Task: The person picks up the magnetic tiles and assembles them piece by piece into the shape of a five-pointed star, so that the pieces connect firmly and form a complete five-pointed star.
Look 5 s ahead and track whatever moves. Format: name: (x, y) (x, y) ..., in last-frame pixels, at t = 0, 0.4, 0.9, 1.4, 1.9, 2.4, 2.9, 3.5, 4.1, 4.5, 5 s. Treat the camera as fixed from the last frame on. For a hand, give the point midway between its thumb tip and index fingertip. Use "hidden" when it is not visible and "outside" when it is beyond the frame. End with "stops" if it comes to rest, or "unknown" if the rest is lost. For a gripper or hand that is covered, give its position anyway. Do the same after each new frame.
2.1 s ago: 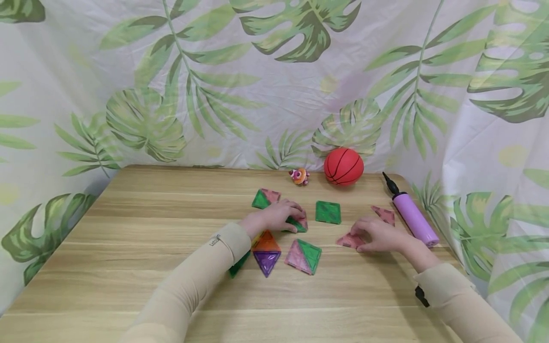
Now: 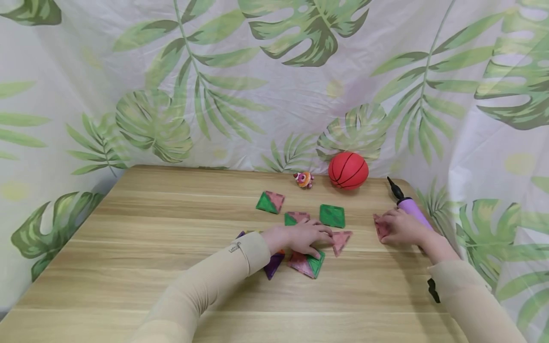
multicolored five-triangle magnetic tile cluster: (272, 262) (272, 262) (272, 262) (272, 262) (272, 262) (272, 262) (272, 262) (272, 262) (256, 249) stops
pink triangular magnetic tile: (381, 228) (378, 232) (368, 242) (353, 243) (346, 240) (346, 242) (345, 245) (347, 243) stops
left hand: (318, 249) (317, 246) (316, 245) (316, 245) (316, 241) (314, 231) (312, 225) (262, 219) (237, 240) stops
right hand: (367, 230) (361, 230) (351, 237) (336, 235) (329, 237) (329, 240) (328, 241) (295, 233) (266, 243) stops

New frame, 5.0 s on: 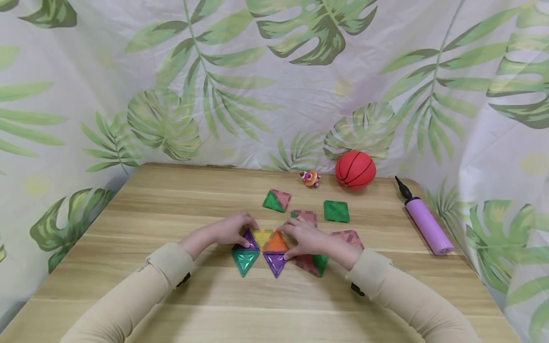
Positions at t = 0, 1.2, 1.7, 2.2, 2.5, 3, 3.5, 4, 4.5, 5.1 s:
left hand: (245, 236) (247, 222) (249, 220) (251, 222) (253, 233) (256, 234) (255, 235) (253, 236) (250, 233) (251, 232)
right hand: (270, 242) (269, 226) (269, 224) (268, 223) (268, 223) (269, 223) (267, 228) (264, 230) (275, 231) (299, 252)

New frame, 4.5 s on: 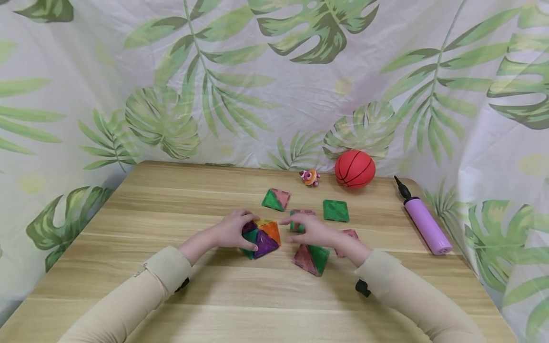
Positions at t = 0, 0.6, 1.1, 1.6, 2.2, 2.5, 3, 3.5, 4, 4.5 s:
pink and green magnetic tile pair: (311, 258) (311, 258) (311, 258) (311, 244) (290, 224) (282, 225) (273, 215) (268, 214) (268, 215) (268, 220)
left hand: (250, 232) (250, 231) (251, 233) (257, 240) (268, 218) (265, 216) (254, 210) (249, 210) (251, 211) (252, 217)
right hand: (274, 230) (298, 252) (297, 257) (297, 243) (277, 222) (269, 222) (268, 205) (266, 203) (265, 206) (263, 211)

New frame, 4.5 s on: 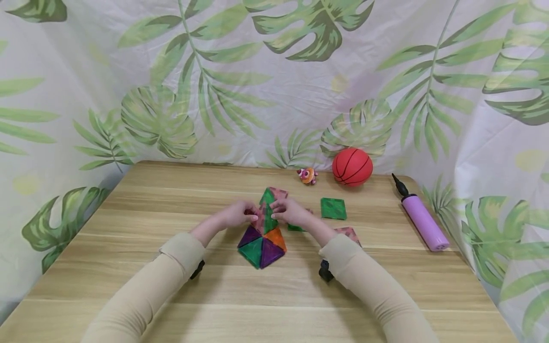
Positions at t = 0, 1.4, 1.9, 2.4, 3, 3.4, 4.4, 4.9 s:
multicolored five-triangle magnetic tile cluster: (262, 247) (268, 250) (269, 254) (275, 255) (281, 251) stops
pink and green magnetic tile pair: (265, 219) (257, 228) (257, 233) (258, 239) stops
pink and green magnetic tile pair: (297, 226) (302, 226) (301, 226) (305, 222) (300, 217) (297, 216) (277, 214) (279, 216)
left hand: (249, 216) (245, 220) (243, 224) (241, 230) (250, 234) (253, 232) (260, 207) (260, 213)
right hand: (261, 210) (294, 225) (288, 226) (291, 220) (287, 217) (285, 216) (276, 200) (275, 204)

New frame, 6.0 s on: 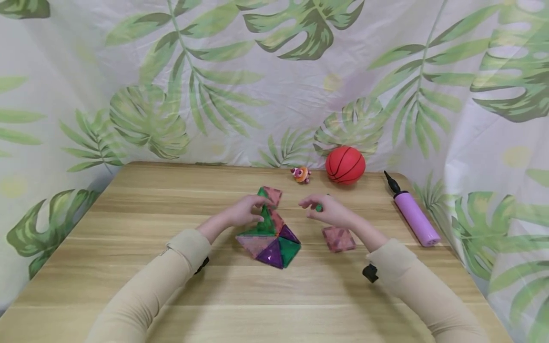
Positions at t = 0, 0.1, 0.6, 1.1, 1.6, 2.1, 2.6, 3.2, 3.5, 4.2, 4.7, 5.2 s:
multicolored five-triangle magnetic tile cluster: (279, 249) (280, 249) (284, 247) (286, 246) (290, 245) stops
pink and green magnetic tile pair: (256, 243) (257, 243) (259, 253) (266, 258) (274, 263) (278, 264) stops
pink and green magnetic tile pair: (269, 223) (270, 223) (266, 227) (262, 234) (262, 238) (262, 241) stops
pink triangular magnetic tile: (333, 236) (333, 236) (331, 236) (330, 236) (328, 234) (311, 221) (283, 216) (272, 211) (272, 212) (271, 217) (271, 222) (271, 223)
pink triangular magnetic tile: (345, 242) (345, 242) (341, 238) (340, 240) (338, 237) (321, 223) (294, 215) (283, 210) (285, 211) (283, 217) stops
left hand: (259, 211) (259, 212) (253, 219) (246, 225) (248, 234) (248, 236) (265, 208) (262, 206) (261, 207) (261, 209) stops
right hand: (293, 209) (300, 211) (320, 229) (319, 238) (318, 235) (301, 222) (276, 216) (273, 200) (277, 198) (272, 205) (271, 213) (289, 204)

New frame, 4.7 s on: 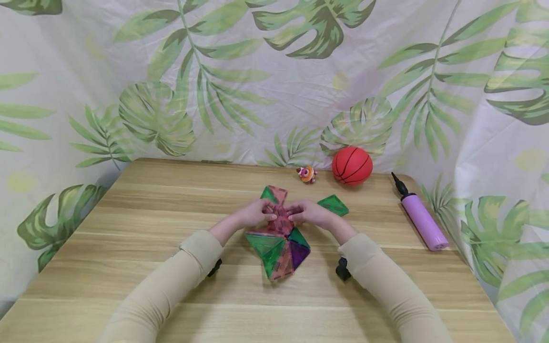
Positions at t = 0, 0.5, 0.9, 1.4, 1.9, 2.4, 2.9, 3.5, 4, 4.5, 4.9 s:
pink and green magnetic tile pair: (283, 265) (283, 265) (286, 266) (298, 264) (304, 262) stops
pink and green magnetic tile pair: (264, 243) (264, 243) (264, 244) (270, 254) (272, 260) stops
green magnetic tile pair: (334, 205) (334, 205) (334, 208) (332, 207) (332, 209) (333, 207) (332, 207) (318, 205) (301, 212) (296, 214) (292, 217)
pink triangular magnetic tile: (276, 222) (276, 222) (276, 223) (269, 231) (266, 236) stops
pink triangular magnetic tile: (286, 222) (286, 221) (286, 222) (280, 224) (277, 229) stops
left hand: (267, 212) (270, 210) (268, 213) (261, 220) (254, 224) (251, 227) (251, 228) (259, 211) (276, 205) (271, 206) (269, 212)
right hand: (277, 212) (294, 204) (316, 200) (316, 206) (320, 206) (320, 203) (324, 199) (306, 192) (290, 198) (292, 203) (288, 208)

